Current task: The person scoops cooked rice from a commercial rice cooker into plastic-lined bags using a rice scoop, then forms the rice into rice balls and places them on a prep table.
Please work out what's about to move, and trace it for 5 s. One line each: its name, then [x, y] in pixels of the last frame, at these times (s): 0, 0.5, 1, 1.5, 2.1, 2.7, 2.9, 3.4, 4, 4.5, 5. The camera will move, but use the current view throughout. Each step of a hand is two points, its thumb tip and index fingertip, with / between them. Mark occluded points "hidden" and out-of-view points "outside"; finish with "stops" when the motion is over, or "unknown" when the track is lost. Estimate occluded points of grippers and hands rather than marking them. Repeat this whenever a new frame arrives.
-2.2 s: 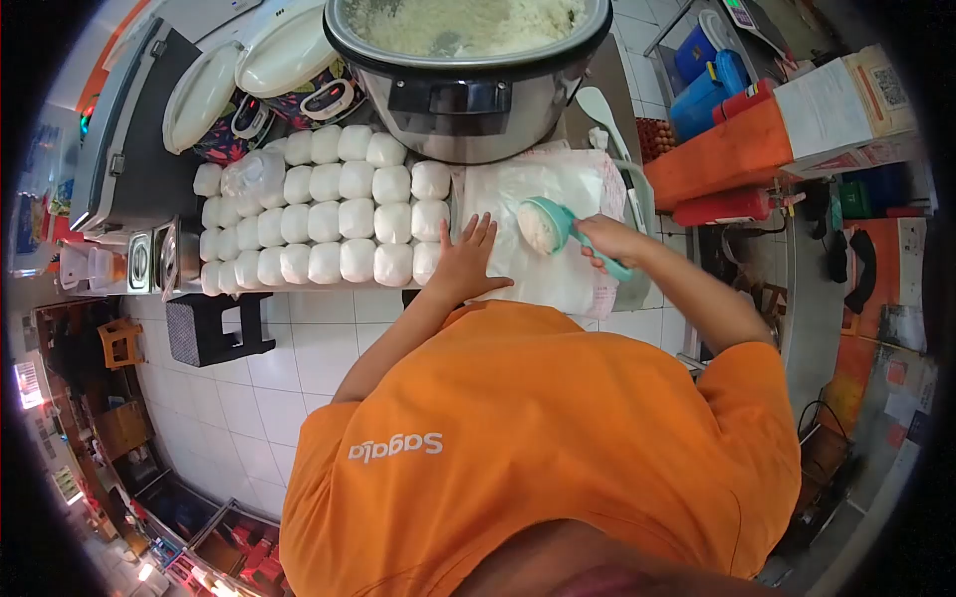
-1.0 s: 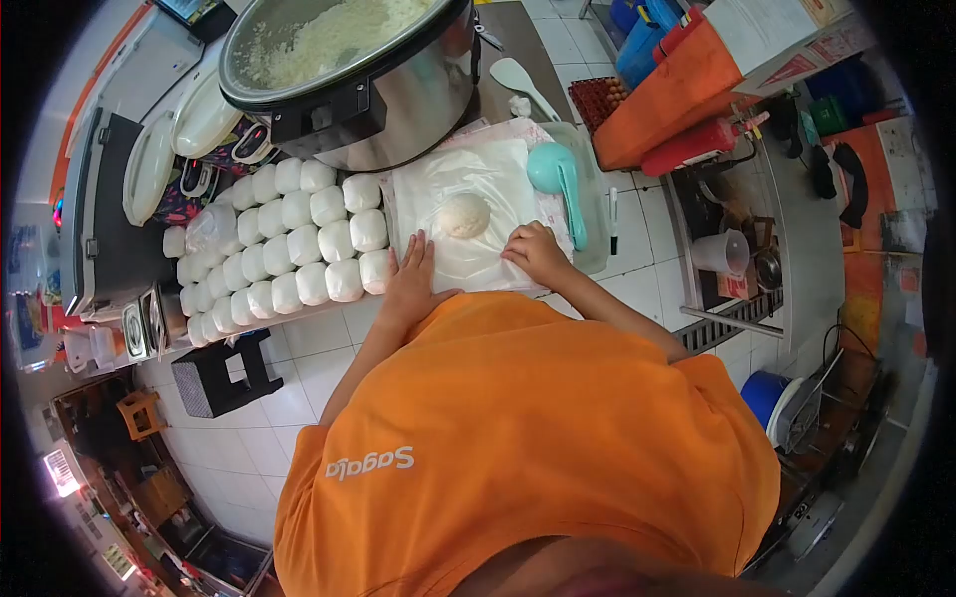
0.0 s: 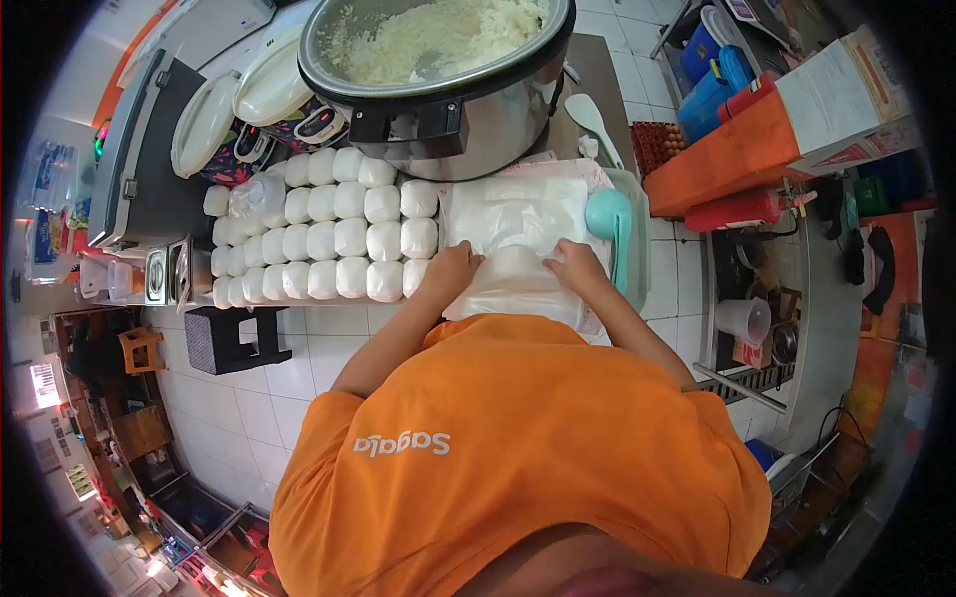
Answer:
teal rice scoop: [608, 215] [608, 215] [608, 215] [608, 215] [608, 215] [608, 215] [608, 215] [608, 215] [621, 210] outside [429, 77]
rice ball with white wrapper: [515, 260] [510, 262] [512, 267] [515, 264] [529, 255] [408, 279] [330, 276] [226, 236] [217, 228] stops
left hand: [480, 256]/[467, 257] [493, 225]/[495, 214] [486, 291]/[489, 281] [488, 269]/[486, 266] [514, 270]/[520, 246] [398, 297]/[337, 253] [314, 293]/[278, 246] [224, 240]/[223, 243] [216, 226]/[201, 233] [342, 131]/[298, 98] [381, 132]/[326, 100]
right hand: [547, 263]/[558, 251] [544, 238]/[548, 224] [543, 286]/[540, 278] [544, 268]/[547, 256] [542, 242]/[536, 245] [393, 302]/[388, 271] [315, 303]/[320, 272] [305, 226]/[329, 186] [625, 243]/[640, 230] outside [457, 63]/[467, 60]

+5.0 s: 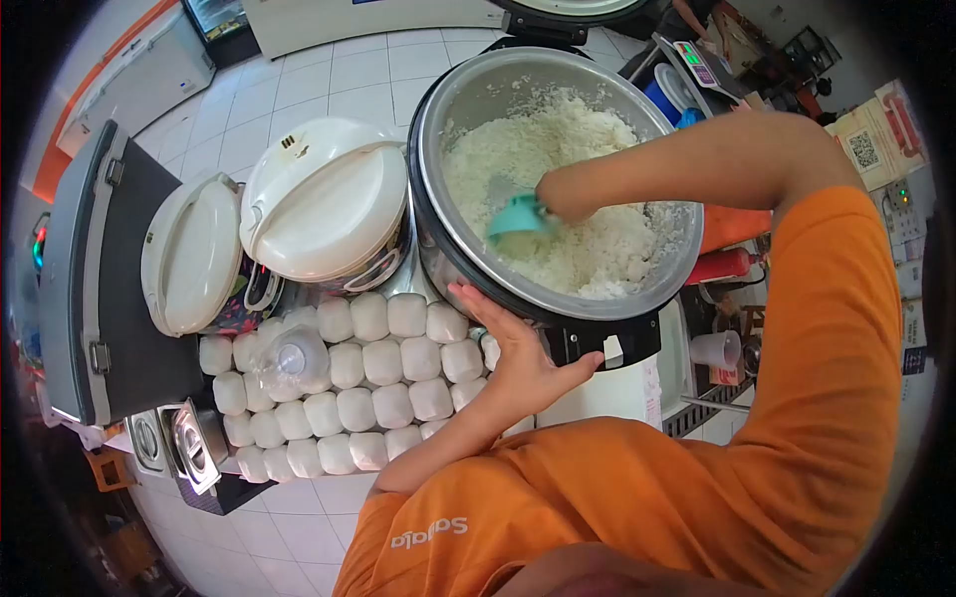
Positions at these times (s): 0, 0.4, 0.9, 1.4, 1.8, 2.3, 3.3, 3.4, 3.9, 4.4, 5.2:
teal rice scoop: [518, 221] [519, 246] [501, 158] [502, 248] [550, 250] [671, 369] [658, 338] stops
rice ball with white wrapper: hidden [516, 254] [508, 224] [500, 261] [547, 266] [678, 381] [602, 388] stops
left hand: [598, 355]/[472, 287] [597, 355]/[472, 286] [587, 364]/[470, 297] [591, 360]/[475, 286] [594, 352]/[467, 285] [571, 410]/[489, 356] [562, 457]/[567, 431] [567, 457]/[570, 433] [586, 432]/[582, 424] [569, 402]/[564, 397] [568, 390]/[554, 397]
right hand: [562, 214]/[568, 209] [565, 257]/[597, 258] [553, 157]/[542, 153] [545, 244]/[573, 246] [612, 255]/[634, 256] [705, 370]/[716, 393] [661, 378]/[674, 357] [634, 418]/[635, 398] [632, 405]/[630, 400] [629, 399]/[624, 396] [625, 376]/[627, 374]

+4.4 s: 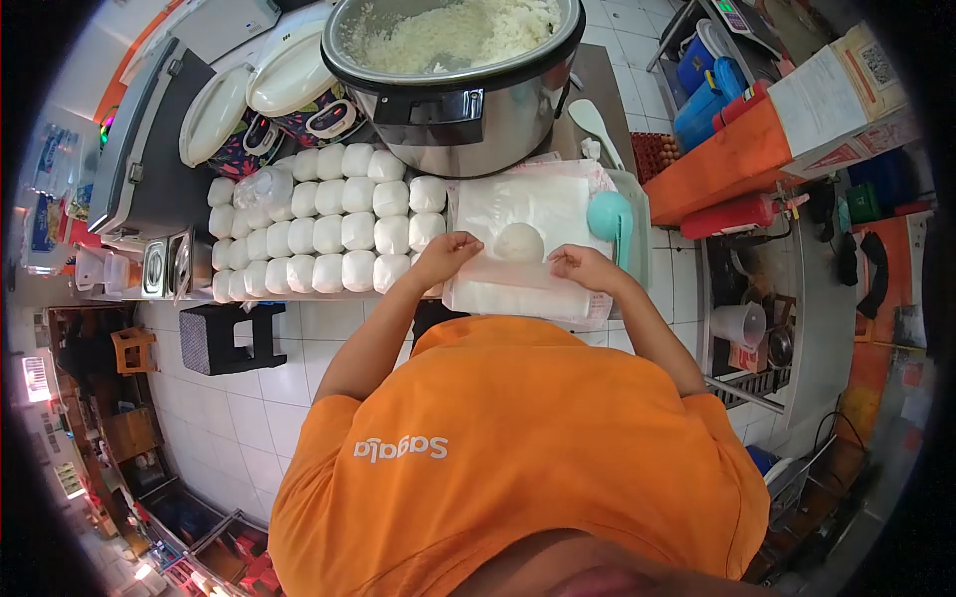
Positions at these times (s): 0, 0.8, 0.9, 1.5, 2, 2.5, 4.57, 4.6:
rice ball with white wrapper: [518, 245] [516, 254] [515, 263] [513, 263] [517, 270] [519, 266] [237, 186] [245, 185]
left hand: [476, 250]/[478, 249] [481, 240]/[471, 250] [483, 259]/[472, 264] [489, 232]/[492, 222] [490, 291]/[496, 279] [495, 269]/[491, 261] [245, 199]/[234, 202] [253, 199]/[236, 199]
right hand: [554, 270]/[552, 268] [552, 242]/[561, 246] [546, 259]/[558, 260] [550, 250]/[553, 238] [548, 290]/[546, 280] [545, 276]/[553, 272] [321, 205]/[344, 178] [347, 201]/[369, 177]

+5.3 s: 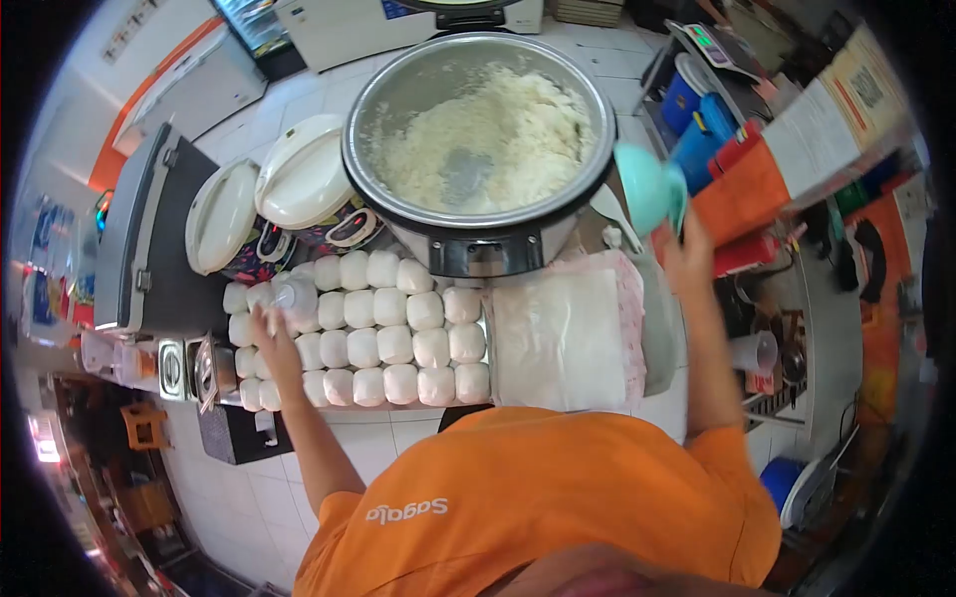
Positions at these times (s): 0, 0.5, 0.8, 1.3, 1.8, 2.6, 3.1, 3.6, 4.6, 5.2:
teal rice scoop: [651, 188] [429, 144] [446, 197] [442, 155] [469, 168] [473, 169] [583, 330] [557, 334] [639, 310] [639, 310]
rice ball with white wrapper: hidden hidden hidden [420, 145] [426, 158] [443, 161] [567, 340] [565, 341] [560, 343] [557, 358]
left hand: [278, 312]/[257, 301] [472, 248]/[370, 210] [470, 254]/[368, 206] [470, 251]/[369, 205] [470, 245]/[367, 205] [472, 253]/[368, 208] [543, 395]/[495, 336] [550, 408]/[521, 359] [532, 392]/[529, 373] [524, 357]/[513, 361]
right hand: [660, 221]/[666, 192] [455, 128]/[457, 126] [470, 192]/[487, 184] [485, 137]/[493, 148] [505, 154]/[513, 149] [511, 161]/[539, 168] [607, 347]/[616, 362] [583, 356]/[587, 330] [596, 366]/[595, 362] [588, 348]/[597, 348]

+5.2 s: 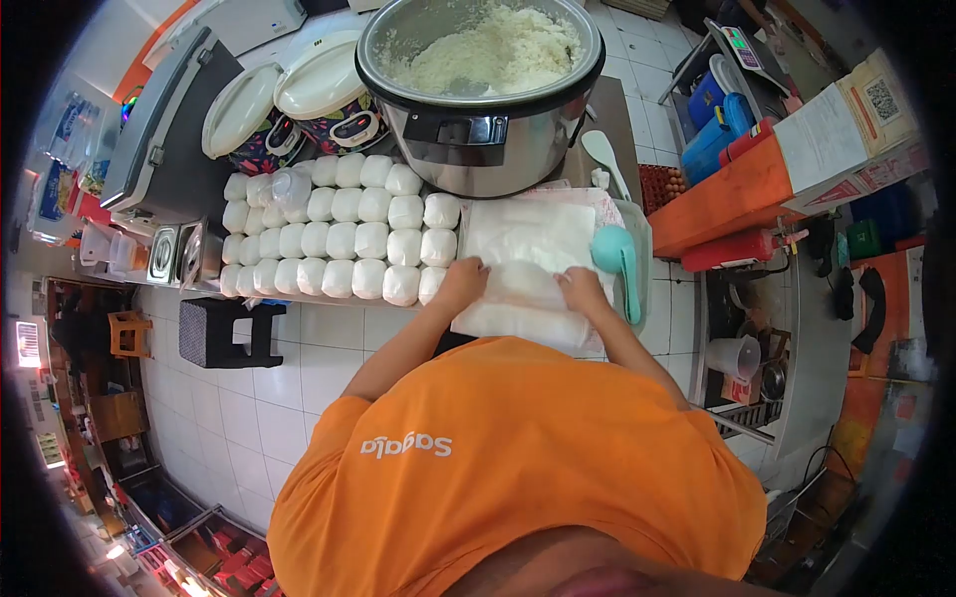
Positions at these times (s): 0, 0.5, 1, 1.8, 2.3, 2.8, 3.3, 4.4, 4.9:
teal rice scoop: [612, 251] [612, 251] [612, 251] [612, 251] [612, 251] [612, 251] [612, 251] [640, 87] [516, 82]
rice ball with white wrapper: [523, 281] [523, 287] [520, 293] [526, 282] [537, 269] [400, 233] [310, 209] [255, 219] [255, 219]
left hand: [490, 270]/[479, 274] [511, 244]/[517, 221] [490, 305]/[492, 302] [500, 292]/[498, 289] [519, 301]/[528, 276] [354, 263]/[299, 213] [260, 227]/[272, 217] [311, 168]/[290, 151] [441, 130]/[364, 86]
right hand: [556, 276]/[566, 280] [555, 261]/[554, 238] [551, 313]/[547, 305] [548, 286]/[548, 287] [549, 262]/[541, 259] [343, 236]/[356, 224] [271, 191]/[277, 197] [653, 111]/[648, 92] [541, 68]/[554, 65]

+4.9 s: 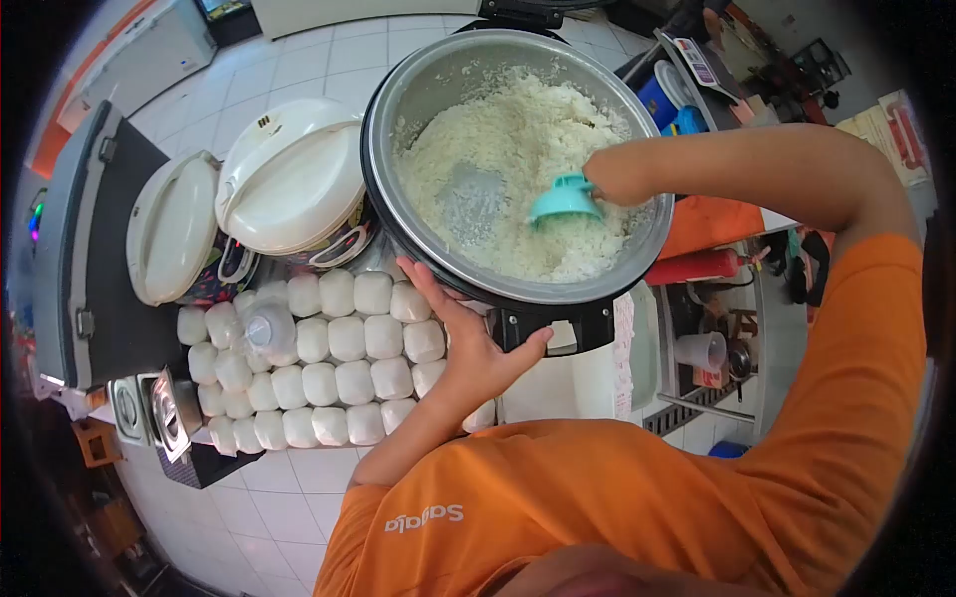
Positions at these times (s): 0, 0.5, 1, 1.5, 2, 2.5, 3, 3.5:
teal rice scoop: [566, 201] [521, 230] [455, 156] [449, 202] [505, 218] [601, 370] [555, 367] [635, 349]
rice ball: hidden [516, 246] [462, 203] [444, 220] [493, 232] [598, 380] [578, 378] [563, 376]
left hand: [542, 329]/[414, 263] [537, 326]/[400, 259] [536, 332]/[400, 268] [539, 331]/[405, 266] [539, 326]/[398, 269] [558, 430]/[520, 387] [551, 429]/[528, 398] [547, 447]/[528, 416]
right hand: [604, 193]/[613, 184] [570, 233]/[590, 233] [497, 143]/[496, 137] [484, 208]/[506, 204] [556, 223]/[588, 237] [632, 376]/[634, 388] [579, 385]/[583, 358] [617, 388]/[628, 369]

